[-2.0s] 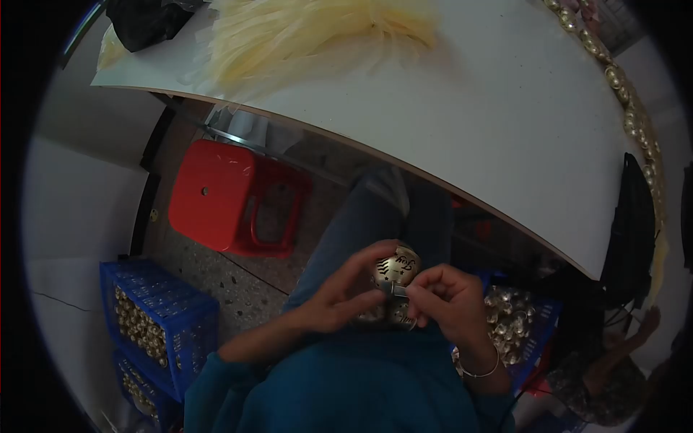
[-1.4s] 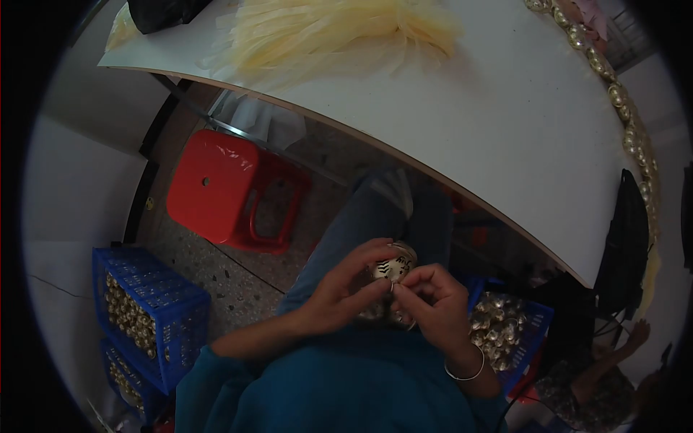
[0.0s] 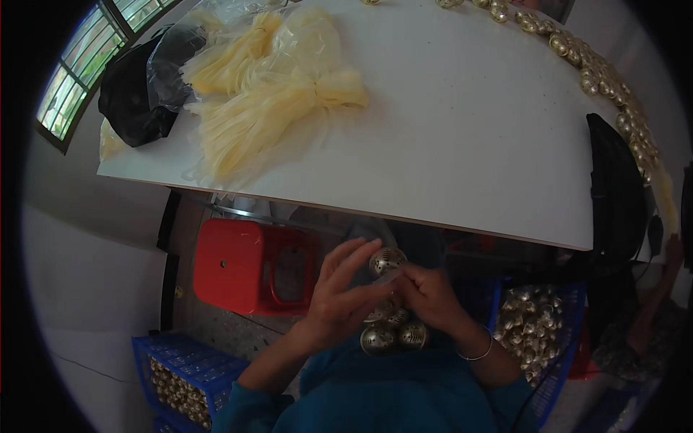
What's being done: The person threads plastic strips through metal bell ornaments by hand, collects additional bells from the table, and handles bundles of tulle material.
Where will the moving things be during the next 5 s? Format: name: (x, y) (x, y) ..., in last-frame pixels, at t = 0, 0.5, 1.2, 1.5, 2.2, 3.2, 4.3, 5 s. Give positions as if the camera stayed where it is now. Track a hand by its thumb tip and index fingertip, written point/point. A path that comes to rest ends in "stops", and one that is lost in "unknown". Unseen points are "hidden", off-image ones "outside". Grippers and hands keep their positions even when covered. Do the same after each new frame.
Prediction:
gold metal bell ornament: (388, 263) (405, 286) (409, 279) (410, 277) hidden (414, 308) hidden (417, 295)
translucent ribbon strip: (388, 279) (380, 278) (368, 276) (363, 291) (387, 286) hidden (368, 294) (374, 321)
left hand: (379, 291)/(387, 280) (375, 279)/(382, 269) (357, 282)/(362, 271) (340, 288)/(343, 300) (354, 297)/(357, 288) (382, 283)/(391, 274) (349, 296)/(352, 301) (364, 328)/(369, 325)
right hand: (396, 273)/(392, 282) (382, 283)/(379, 251) (373, 279)/(369, 283) (376, 302)/(377, 296) (391, 293)/(391, 293) (395, 284)/(385, 277) (378, 300)/(377, 296) (382, 318)/(383, 312)

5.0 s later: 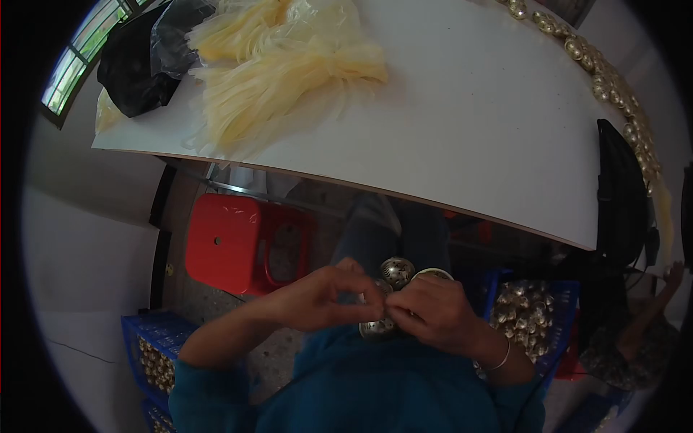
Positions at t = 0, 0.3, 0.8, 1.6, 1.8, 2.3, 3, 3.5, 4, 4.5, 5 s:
gold metal bell ornament: (432, 281) (412, 301) (402, 326) (405, 294) (409, 304) (399, 300) (429, 287) (441, 287) hidden hidden hidden
translucent ribbon strip: (386, 307) (389, 303) (390, 295) (384, 315) (389, 313) (396, 309) (379, 308) (395, 302) (487, 293) hidden hidden
left hand: (375, 315)/(379, 311) (381, 317)/(382, 308) (363, 319)/(372, 298) (377, 315)/(370, 311) (365, 316)/(360, 311) (384, 333)/(394, 299) (358, 319)/(362, 307) (373, 305)/(374, 293) (366, 242)/(365, 237) (354, 218)/(353, 207) (371, 228)/(371, 209)
right hand: (394, 304)/(396, 297) (393, 312)/(395, 305) (392, 311)/(397, 304) (387, 315)/(386, 304) (412, 322)/(407, 290) (402, 314)/(406, 297) (395, 308)/(395, 303) (406, 300)/(411, 301) (501, 292)/(500, 294) (426, 244)/(423, 237) (383, 225)/(381, 220)

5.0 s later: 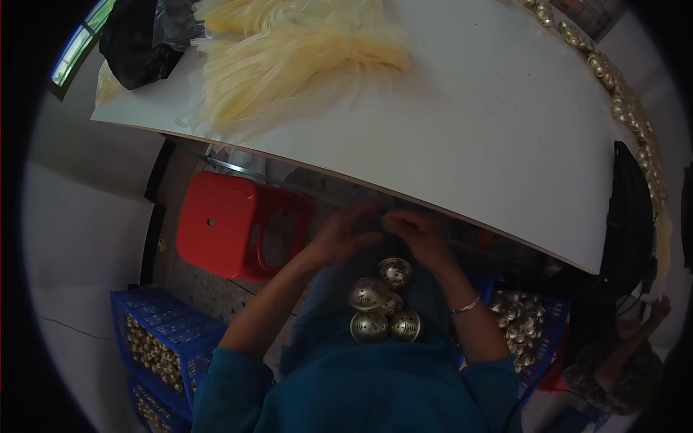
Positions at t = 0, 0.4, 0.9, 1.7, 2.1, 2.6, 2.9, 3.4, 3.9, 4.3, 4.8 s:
gold metal bell ornament: (394, 273) (394, 273) (394, 273) (395, 263) (360, 257) (365, 250) (366, 251) (369, 254) (372, 253) (375, 255) (381, 258)
translucent ribbon strip: hidden (402, 215) (447, 315) (425, 282) (364, 267) (364, 261) (365, 261) (368, 258) (374, 252) (377, 254) (380, 272)
left hand: (374, 227)/(375, 206) (398, 235)/(400, 229) (370, 213)/(366, 199) (387, 282)/(402, 244) (354, 283)/(364, 250) (359, 276)/(358, 245) (362, 278)/(363, 246) (364, 280)/(365, 246) (367, 269)/(365, 242) (365, 266)/(369, 245) (371, 259)/(370, 251)
right hand: (386, 224)/(385, 218) (410, 235)/(411, 231) (519, 322)/(518, 320) (431, 285)/(429, 283) (371, 278)/(375, 277) (367, 263)/(370, 264) (368, 263)/(374, 261) (372, 258)/(380, 259) (379, 255)/(382, 251) (378, 258)/(384, 255) (386, 268)/(386, 258)

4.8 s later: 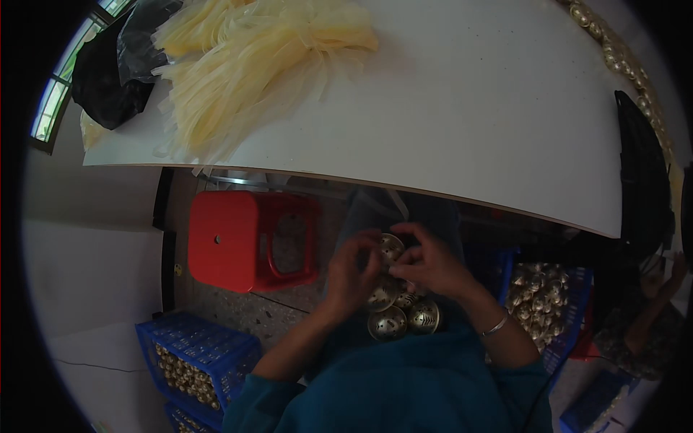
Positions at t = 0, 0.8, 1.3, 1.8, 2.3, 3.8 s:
gold metal bell ornament: (388, 251) (406, 270) (409, 267) (416, 266) (423, 265) (419, 316)
translucent ribbon strip: (388, 267) (396, 260) (395, 258) (400, 262) (383, 260) (402, 293)
left hand: (377, 255)/(374, 246) (384, 271)/(390, 265) (380, 261)/(381, 254) (383, 270)/(393, 256) (370, 261)/(378, 269) (384, 305)/(392, 299)
right hand: (393, 262)/(392, 251) (408, 260)/(396, 262) (401, 265)/(389, 259) (399, 270)/(393, 278) (393, 279)/(393, 274) (401, 309)/(402, 298)

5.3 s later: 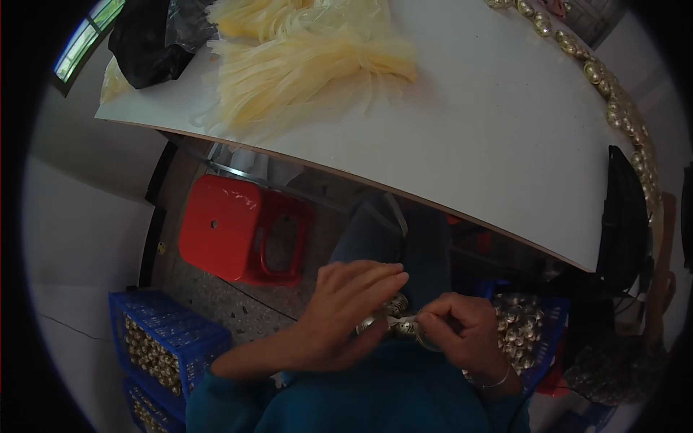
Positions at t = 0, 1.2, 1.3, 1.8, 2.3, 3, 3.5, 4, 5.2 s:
gold metal bell ornament: (374, 293) (374, 293) (374, 293) (377, 295) (367, 271) (366, 271) (369, 271) (376, 278) (414, 265)
translucent ribbon strip: hidden hidden hidden (458, 326) (372, 283) (368, 279) (369, 273) (400, 281) (401, 275)
left hand: (383, 314)/(391, 299) (365, 219)/(366, 210) (371, 224)/(372, 217) (379, 307)/(387, 274) (367, 293)/(364, 264) (370, 286)/(360, 258) (361, 279)/(363, 267) (364, 271)/(363, 265) (392, 285)/(397, 278)
right hand: (418, 323)/(422, 320) (390, 218)/(387, 208) (378, 229)/(373, 222) (472, 302)/(472, 300) (377, 285)/(381, 281) (370, 278)/(374, 276) (372, 274)/(378, 272) (420, 299)/(410, 279) (407, 276)/(403, 259)

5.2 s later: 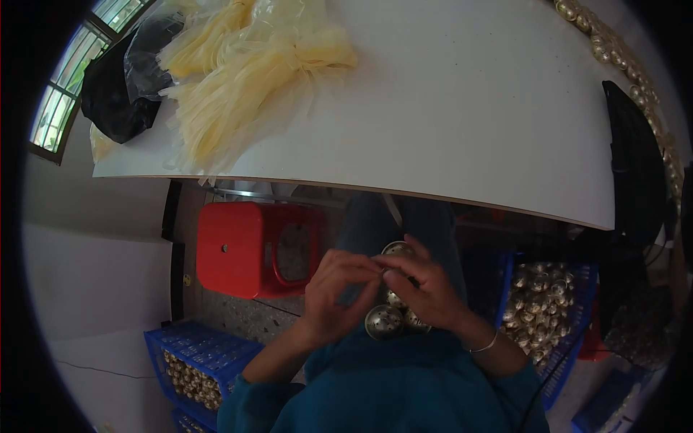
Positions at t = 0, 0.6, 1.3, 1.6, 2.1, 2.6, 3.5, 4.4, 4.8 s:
gold metal bell ornament: (398, 258) (396, 266) (396, 284) (406, 290) (405, 288) (387, 335) (383, 298) (383, 312) (388, 323)
translucent ribbon strip: (382, 272) (374, 283) (372, 288) (368, 305) (364, 314) (371, 313) (372, 310) (370, 303) (368, 292)
left hand: (375, 283)/(375, 276) (358, 289)/(369, 278) (354, 303)/(365, 294) (351, 322)/(357, 316) (353, 316)/(364, 314) (361, 321)/(360, 312) (360, 321)/(355, 310) (359, 307)/(360, 295) (359, 304)/(359, 291)
right hand: (389, 271)/(384, 254) (374, 294)/(372, 302) (366, 307)/(370, 305) (373, 311)/(371, 298) (373, 320)/(376, 310) (373, 321)/(377, 319) (375, 311)/(373, 305) (369, 306)/(373, 301) (373, 300)/(371, 304)

